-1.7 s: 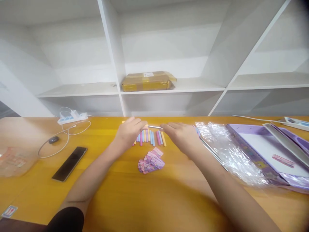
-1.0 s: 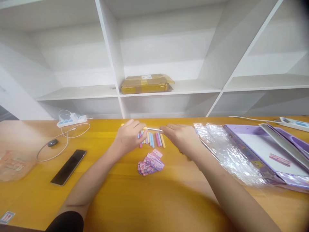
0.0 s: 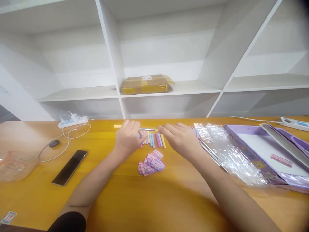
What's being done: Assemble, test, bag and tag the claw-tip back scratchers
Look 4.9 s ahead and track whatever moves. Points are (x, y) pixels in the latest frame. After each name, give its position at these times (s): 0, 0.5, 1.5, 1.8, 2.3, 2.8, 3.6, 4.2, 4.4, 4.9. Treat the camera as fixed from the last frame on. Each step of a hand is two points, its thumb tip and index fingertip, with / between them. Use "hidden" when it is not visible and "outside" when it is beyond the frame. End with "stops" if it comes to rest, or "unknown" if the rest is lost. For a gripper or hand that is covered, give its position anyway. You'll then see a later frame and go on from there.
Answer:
yellow telescopic back scratcher: (149, 130) (166, 109) (170, 106) (170, 105) (175, 104) (173, 107) (149, 129) stops
left hand: (137, 132)/(138, 135) (88, 113)/(86, 116) (86, 112)/(89, 115) (85, 112)/(88, 115) (83, 112)/(85, 114) (105, 115)/(108, 118) (134, 128)/(136, 134) (135, 130)/(137, 135) (135, 131)/(137, 134) (138, 131)/(138, 135)
right hand: (167, 130)/(159, 131) (251, 103)/(238, 105) (261, 103)/(249, 100) (264, 104)/(250, 100) (265, 104)/(251, 100) (242, 109)/(228, 104) (162, 132)/(157, 130) (163, 131)/(159, 131) stops

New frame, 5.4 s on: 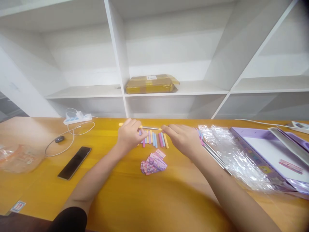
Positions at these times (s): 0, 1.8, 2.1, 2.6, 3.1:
yellow telescopic back scratcher: (152, 128) (185, 104) (184, 105) (180, 104) (172, 109)
left hand: (139, 130)/(138, 133) (93, 110)/(96, 114) (93, 111)/(96, 114) (88, 111)/(91, 114) (104, 114)/(107, 118)

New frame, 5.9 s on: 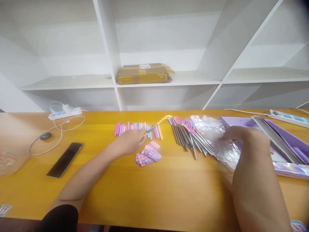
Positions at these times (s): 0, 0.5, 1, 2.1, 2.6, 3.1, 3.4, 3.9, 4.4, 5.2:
yellow telescopic back scratcher: (151, 129) (150, 129) (147, 122) (153, 135) (190, 110) (160, 134) (163, 130) (168, 132) (167, 131) (145, 119)
clear plastic sleeve bag: hidden (223, 141) hidden (147, 121) (131, 111) (94, 103) (92, 104) (101, 106) (105, 103) (108, 104)
left hand: (145, 136)/(143, 138) (144, 135)/(143, 137) (144, 132)/(150, 128) (161, 138)/(159, 141) (149, 123)/(148, 127) (128, 109)/(123, 113) (124, 107)/(123, 112) (132, 110)/(129, 113) (143, 119)/(141, 118) (134, 111)/(136, 111)
right hand: (217, 139)/(229, 140) (204, 122)/(215, 127) unknown

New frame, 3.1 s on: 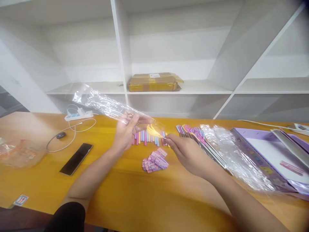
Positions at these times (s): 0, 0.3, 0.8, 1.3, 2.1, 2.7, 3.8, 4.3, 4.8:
yellow telescopic back scratcher: (170, 140) (173, 137) (178, 139) (177, 138) (155, 124) (146, 123) (151, 122) (147, 118) (148, 120)
clear plastic sleeve bag: (111, 108) (109, 108) (117, 110) (120, 108) (122, 109) (132, 115) (148, 119) (145, 115) (146, 117)
left hand: (140, 114)/(135, 118) (137, 112)/(135, 117) (143, 116)/(141, 118) (154, 125)/(151, 123) (146, 117)/(147, 117) (152, 121)/(153, 122) (164, 134)/(165, 138) (166, 146)/(167, 138) (168, 148)/(167, 142)
right hand: (166, 141)/(166, 147) (170, 136)/(173, 145) (172, 134)/(178, 146) (169, 135)/(172, 144) (173, 134)/(175, 146) (171, 135)/(172, 140) (164, 141)/(165, 143) (162, 140)/(168, 137) (163, 141)/(167, 149)

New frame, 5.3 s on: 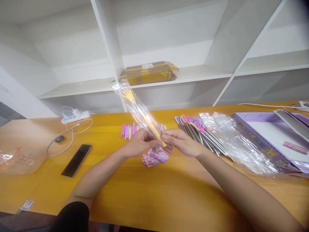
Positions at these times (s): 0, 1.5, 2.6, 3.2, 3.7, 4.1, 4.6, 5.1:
yellow telescopic back scratcher: (144, 119) (151, 199) (154, 210) (156, 208) stops
clear plastic sleeve bag: (141, 115) (150, 194) (154, 203) (156, 201) (156, 200) stops
pink paper tag: hidden (159, 155) (155, 170) (157, 167) (160, 156) (161, 149) (158, 152) (157, 153)
left hand: (165, 144)/(163, 143) (146, 154)/(147, 153) (152, 167)/(153, 157) (153, 176)/(153, 150) (153, 177)/(154, 154) (153, 177)/(157, 154) (148, 172)/(154, 151) (143, 166)/(153, 150)
right hand: (162, 137)/(164, 149) (162, 158)/(163, 151) (162, 171)/(159, 170) (162, 168)/(156, 169) (162, 159)/(162, 160) (164, 150)/(163, 151) (165, 154)/(161, 149) (164, 155)/(161, 149)

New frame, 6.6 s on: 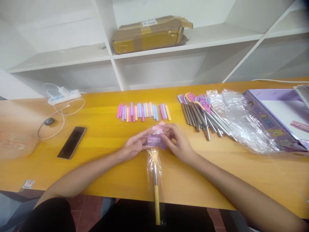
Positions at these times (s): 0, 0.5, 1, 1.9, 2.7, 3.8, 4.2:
left hand: (144, 146)/(154, 129) (144, 146)/(151, 128) (145, 147)/(152, 128) (151, 146)/(151, 143) (150, 147)/(153, 144) (144, 140)/(150, 138) (144, 140)/(149, 139)
right hand: (163, 136)/(161, 129) (163, 141)/(156, 135) (162, 140)/(160, 136) (155, 148)/(153, 141) (157, 162)/(156, 159) unknown

